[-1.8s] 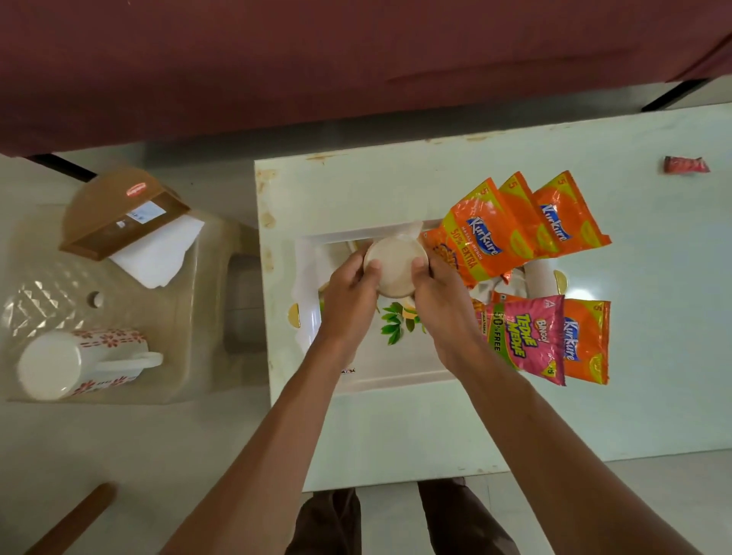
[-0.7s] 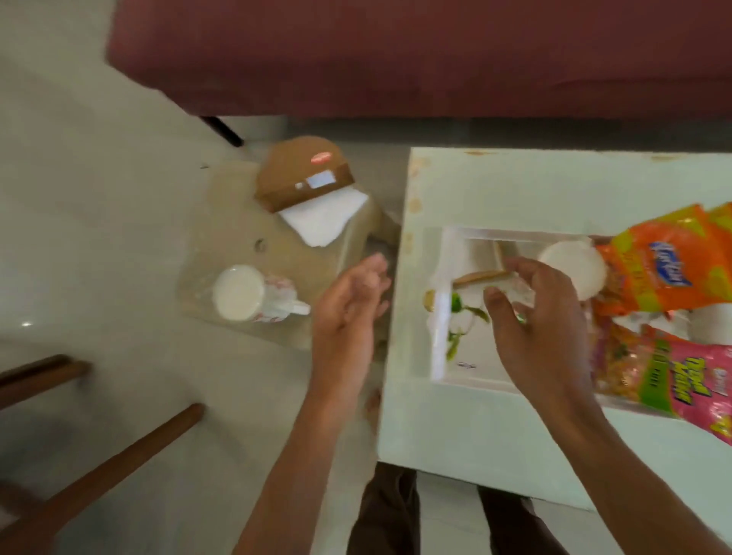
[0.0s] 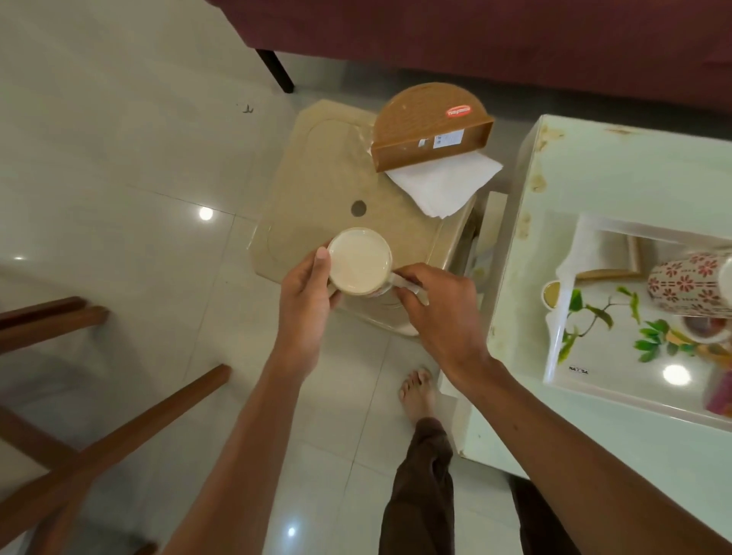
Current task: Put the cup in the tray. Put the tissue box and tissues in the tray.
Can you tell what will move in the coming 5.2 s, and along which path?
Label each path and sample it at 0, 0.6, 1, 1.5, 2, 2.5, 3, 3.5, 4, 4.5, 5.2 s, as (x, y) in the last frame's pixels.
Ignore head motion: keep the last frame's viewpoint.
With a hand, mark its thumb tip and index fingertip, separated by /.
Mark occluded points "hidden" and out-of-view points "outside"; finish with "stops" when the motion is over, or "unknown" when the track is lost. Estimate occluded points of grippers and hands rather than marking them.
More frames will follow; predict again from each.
white mug with red flowers: (360, 263) (551, 299) (707, 357) (715, 366) (723, 371) stops
brown tissue holder: (431, 125) (431, 125) (431, 125) (431, 125) (431, 125) (431, 125) (431, 125) (465, 123) (593, 246) (637, 308) (627, 316)
left hand: (323, 249)/(346, 245) (535, 281)/(553, 262) (707, 340)/(713, 317) (714, 347)/outside outside/(709, 324) (508, 207)/(527, 193) (377, 106)/(377, 93) (461, 142)/(450, 97) (567, 180)/(589, 176) (625, 283)/(654, 289) (610, 261)/(621, 269)
right hand: (395, 287)/(394, 271) (595, 339)/(600, 317) outside outside outside (723, 305)/outside (439, 115)/(458, 99) (479, 74)/(495, 65) (629, 218)/(668, 172) (651, 364)/(668, 286) (672, 344)/(692, 272)

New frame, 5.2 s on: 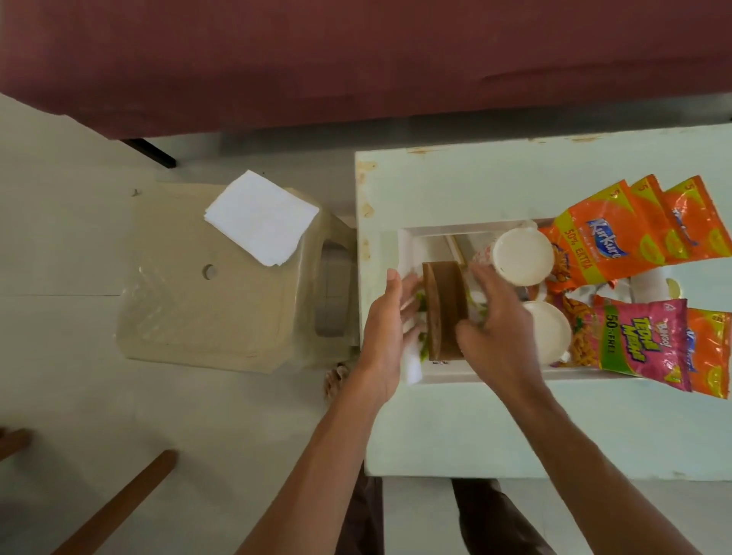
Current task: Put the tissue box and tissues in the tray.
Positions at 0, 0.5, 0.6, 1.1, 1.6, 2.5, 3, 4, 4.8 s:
white tissues: (262, 217) (267, 219) (272, 219) (294, 207) (390, 275) (444, 293) (446, 306) (438, 310) (438, 310)
left hand: (395, 273)/(421, 274) (191, 257)/(228, 254) (177, 257)/(214, 253) (153, 229)/(181, 226) (336, 236)/(360, 244) (449, 255)/(448, 237) (455, 260)/(451, 254) (399, 300)/(392, 289) (394, 298)/(395, 290)
right hand: (462, 328)/(463, 264) (298, 216)/(325, 214) (289, 214)/(315, 215) (291, 191)/(308, 192) (404, 240)/(429, 223) (464, 343)/(482, 313) (457, 341)/(470, 332) outside (668, 285)/(651, 272)

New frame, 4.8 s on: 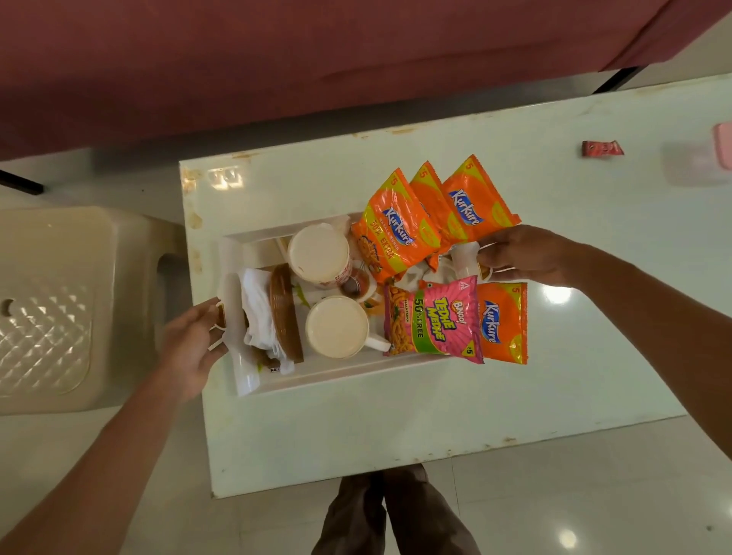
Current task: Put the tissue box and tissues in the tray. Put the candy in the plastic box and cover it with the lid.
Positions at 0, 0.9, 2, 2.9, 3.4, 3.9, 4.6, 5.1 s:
white mug with red flowers: (321, 256) (344, 245) (506, 222) (494, 231) (506, 230) stops
white mug with red flowers: (339, 326) (363, 320) (531, 296) (511, 301) (528, 299) stops
brown tissue holder: (281, 317) (292, 313) (470, 291) (455, 289) (461, 287) stops
white tissues: (262, 317) (278, 311) (460, 292) (451, 289) (455, 284) stops
white serving tray: (352, 298) (375, 289) (532, 269) (518, 273) stops
clear plastic box: (700, 160) (700, 160) (700, 160) (700, 160) (700, 160) (672, 162) outside outside
pink plastic lid: (724, 145) (724, 145) (724, 145) (724, 145) (724, 145) (714, 151) outside outside
left hand: (217, 310)/(224, 301) (228, 297)/(227, 288) (400, 279)/(393, 270) (390, 281)/(387, 272) (463, 276)/(457, 257) outside outside outside
right hand: (479, 263)/(471, 252) (502, 262)/(500, 244) (659, 228)/(648, 213) (636, 241)/(629, 232) outside outside/(724, 107) outside outside

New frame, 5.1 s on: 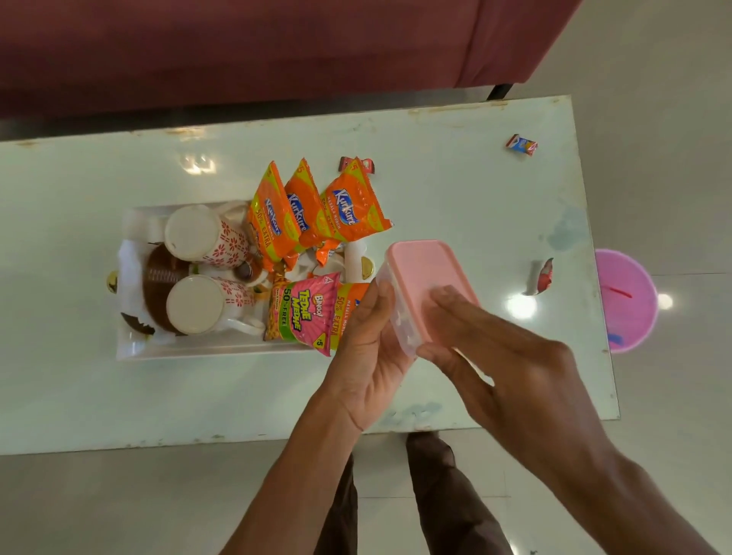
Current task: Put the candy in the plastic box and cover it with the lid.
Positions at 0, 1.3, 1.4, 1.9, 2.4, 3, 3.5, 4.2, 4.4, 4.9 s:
clear plastic box: (412, 302) (393, 321) (397, 319) (420, 328) (418, 332) (399, 319) (422, 302) (423, 289) (427, 303) (404, 334)
pink plastic lid: (432, 291) (461, 262) (464, 263) (458, 258) stops
red wrapped candy: (544, 276) (544, 276) (544, 276) (547, 272) (445, 306) (392, 302) (412, 283) (406, 272) (407, 281) (394, 312)
blue wrapped candy: (523, 144) (523, 144) (523, 144) (523, 144) (523, 144) (523, 144) (516, 143) (427, 300) (421, 311) (402, 337)
left hand: (403, 287)/(417, 269) (352, 286)/(388, 278) (354, 286)/(392, 277) (383, 292)/(413, 283) (382, 295)/(410, 294) (366, 282)/(400, 287) (383, 265)/(418, 267) (385, 255)/(423, 255) (393, 266)/(431, 271) (370, 298)/(403, 295)
right hand: (428, 345)/(432, 305) (499, 274)/(485, 276) (500, 278)/(484, 283) (538, 272)/(557, 272) (456, 314)/(454, 295) (468, 246)/(464, 237) (510, 151)/(509, 127) (423, 314)/(416, 277) (415, 326)/(410, 281) (450, 232)/(447, 225)

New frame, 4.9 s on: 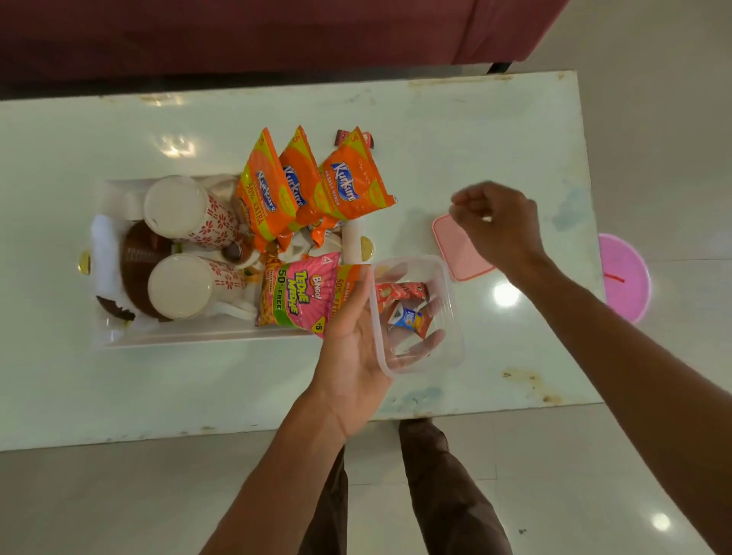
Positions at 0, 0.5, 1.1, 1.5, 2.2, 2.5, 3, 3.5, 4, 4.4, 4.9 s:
clear plastic box: (414, 315) (350, 296) (363, 266) (413, 265) (415, 293) (420, 299) (426, 301) (433, 294) (462, 293) (474, 299) (475, 269)
pink plastic lid: (463, 246) (463, 246) (463, 246) (463, 246) (468, 235) (535, 223) (443, 293) (442, 286) (468, 289) (479, 296) (481, 263)
red wrapped candy: (401, 292) (334, 267) (348, 242) (404, 239) (402, 269) (406, 278) hidden hidden hidden hidden hidden
blue wrapped candy: (409, 319) (350, 294) (359, 268) (413, 268) (416, 294) (420, 303) hidden hidden hidden hidden hidden
red wrapped candy: (353, 138) (350, 138) (399, 183) (408, 292) (424, 315) (427, 325) hidden hidden hidden hidden hidden
left hand: (377, 276)/(409, 274) (305, 259)/(348, 245) (319, 227)/(358, 225) (374, 222)/(408, 227) (368, 257)/(386, 251) (373, 269)/(391, 266) (385, 266)/(417, 253) (398, 249)/(405, 237) (419, 234)/(419, 241) (433, 255)/(445, 264) (464, 269)/(437, 244)
right hand: (456, 209)/(453, 202) (357, 147)/(356, 130) (407, 205)/(409, 187) (424, 288)/(423, 261) (442, 253)/(499, 204) (504, 228)/(586, 164) (411, 324)/(467, 308) (400, 317)/(479, 271) (514, 266)/(483, 258) (544, 253)/(513, 317) (548, 237)/(494, 270)

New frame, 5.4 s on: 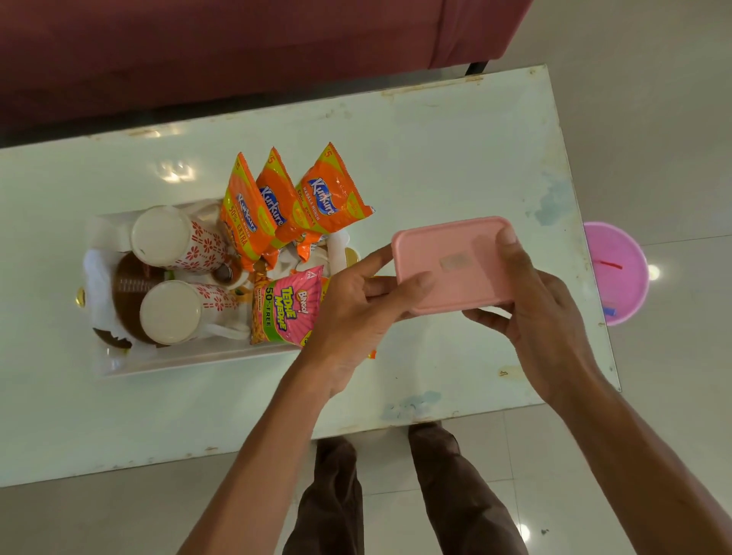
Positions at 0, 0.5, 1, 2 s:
clear plastic box: (451, 272) (433, 256) (419, 247) (415, 246)
pink plastic lid: (455, 266) (435, 248) (422, 240) (417, 241)
left hand: (433, 282)/(416, 248) (420, 244)/(410, 231) (401, 223)/(415, 225) (385, 226)/(403, 227)
right hand: (507, 241)/(464, 270) (444, 266)/(469, 247) (436, 240)/(443, 222) (433, 253)/(438, 225)

